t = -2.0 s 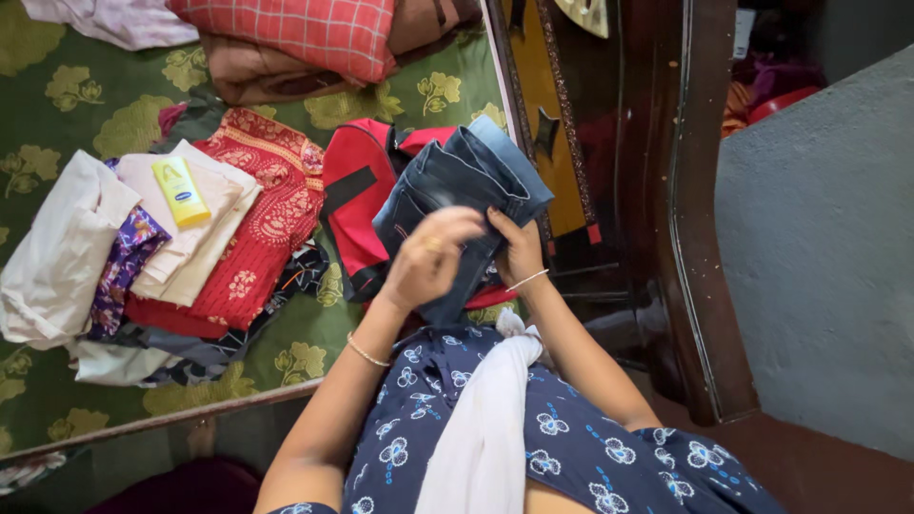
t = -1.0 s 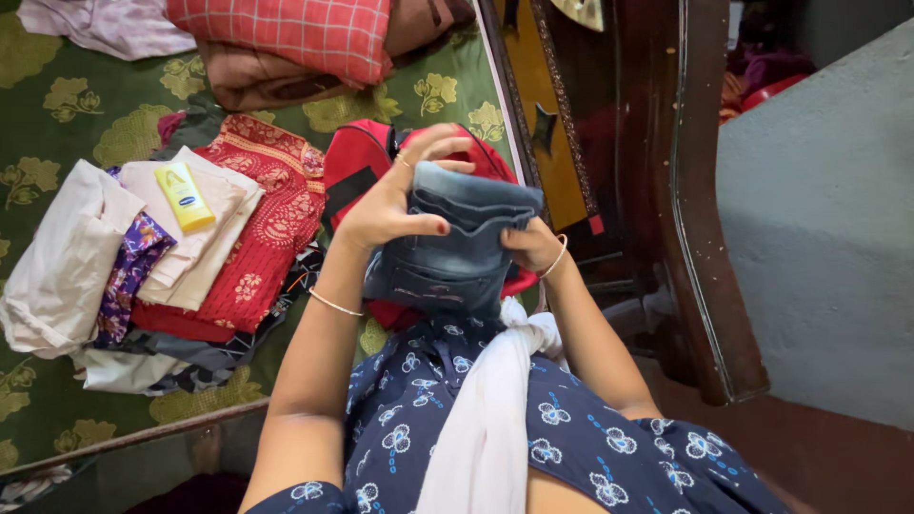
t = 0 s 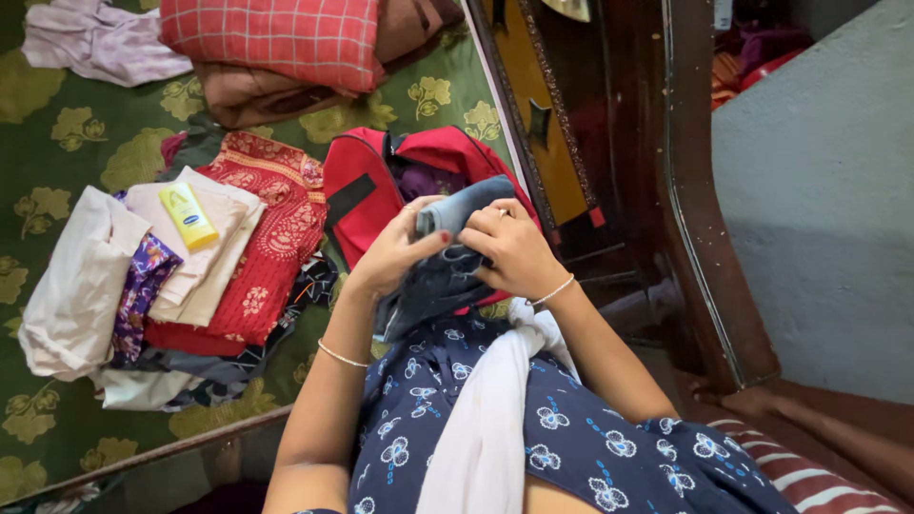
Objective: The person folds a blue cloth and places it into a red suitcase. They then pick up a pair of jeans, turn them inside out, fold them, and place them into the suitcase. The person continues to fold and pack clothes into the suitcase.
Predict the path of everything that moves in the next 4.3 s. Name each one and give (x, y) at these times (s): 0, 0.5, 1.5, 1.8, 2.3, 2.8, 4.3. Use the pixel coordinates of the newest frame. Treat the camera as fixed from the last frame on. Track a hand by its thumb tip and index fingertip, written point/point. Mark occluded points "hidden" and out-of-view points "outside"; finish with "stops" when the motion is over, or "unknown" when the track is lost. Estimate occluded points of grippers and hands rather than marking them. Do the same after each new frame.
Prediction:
blue denim jeans: (446, 257) (446, 237) (489, 190) (486, 210) (459, 222) (497, 206) (433, 215)
left hand: (442, 234)/(448, 205) (444, 229)/(455, 181) (425, 214)/(417, 185) (409, 212)/(407, 209) (376, 202)/(370, 200) (433, 221)/(423, 202) (400, 213)/(432, 192)
right hand: (473, 270)/(460, 240) (499, 222)/(479, 193) (567, 144)/(579, 123) (551, 171)/(562, 161) (518, 191)/(524, 176) (565, 169)/(535, 154) (578, 163)/(556, 144)

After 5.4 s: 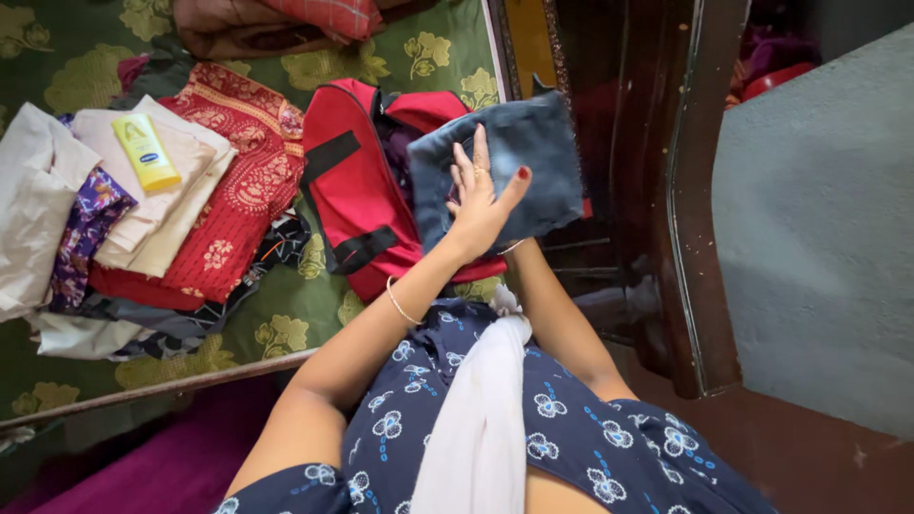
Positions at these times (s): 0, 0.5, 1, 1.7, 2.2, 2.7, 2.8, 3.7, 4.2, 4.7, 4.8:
blue denim jeans: (500, 171) (479, 188) (437, 181) (454, 182) (426, 189) (423, 172) (430, 175) (467, 171) (451, 210) (442, 218) (433, 213)
left hand: (509, 168)/(468, 126) (370, 162)/(433, 134) (392, 171)/(426, 164) (384, 174)/(414, 172) (367, 167)/(405, 158) (375, 152)/(409, 141) (371, 152)/(405, 142) (363, 85)/(414, 92) (382, 140)/(455, 126) (396, 179)/(420, 173) (387, 182)/(401, 154)
right hand: (497, 161)/(477, 146) (432, 149)/(468, 102) (433, 201)/(444, 156) (386, 234)/(400, 180) (484, 173)/(477, 153) (442, 178)/(442, 134) (410, 215)/(410, 160) (510, 170)/(516, 133) (484, 168)/(498, 138) (484, 214)/(469, 195) (473, 260)/(458, 238)

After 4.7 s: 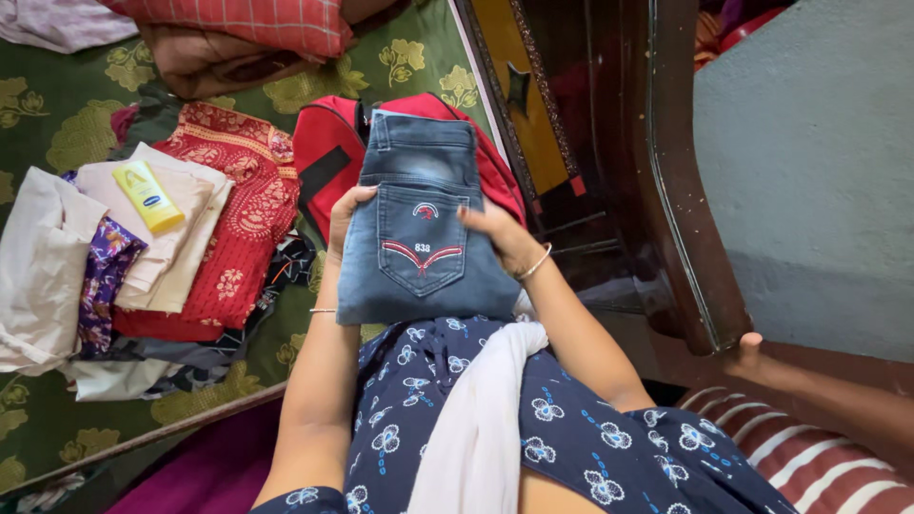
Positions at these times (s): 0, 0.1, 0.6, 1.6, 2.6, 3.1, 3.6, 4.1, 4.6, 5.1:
blue denim jeans: (421, 221) (412, 218) (424, 218) (493, 212) (472, 197) (425, 210) (403, 225) stops
red duffel bag: (350, 178) (350, 178) (350, 178) (371, 208) (386, 198) (409, 200) (409, 201) (407, 199) stops
left hand: (370, 189)/(393, 180) (361, 193)/(372, 163) (364, 196)/(364, 155) (425, 274)/(418, 293) (356, 259)/(345, 251) (355, 276)/(345, 258) (357, 280)/(341, 252) (361, 284)/(349, 262) (387, 262)/(388, 241) (376, 286)/(363, 277)
right hand: (461, 213)/(446, 195) (457, 259)/(441, 239) (513, 193)/(480, 189) (508, 189)/(524, 148) (508, 190)/(495, 189) (442, 199)/(438, 196) (411, 245)/(405, 237) (461, 246)/(453, 213) (451, 255)/(434, 223) (467, 265)/(442, 227)

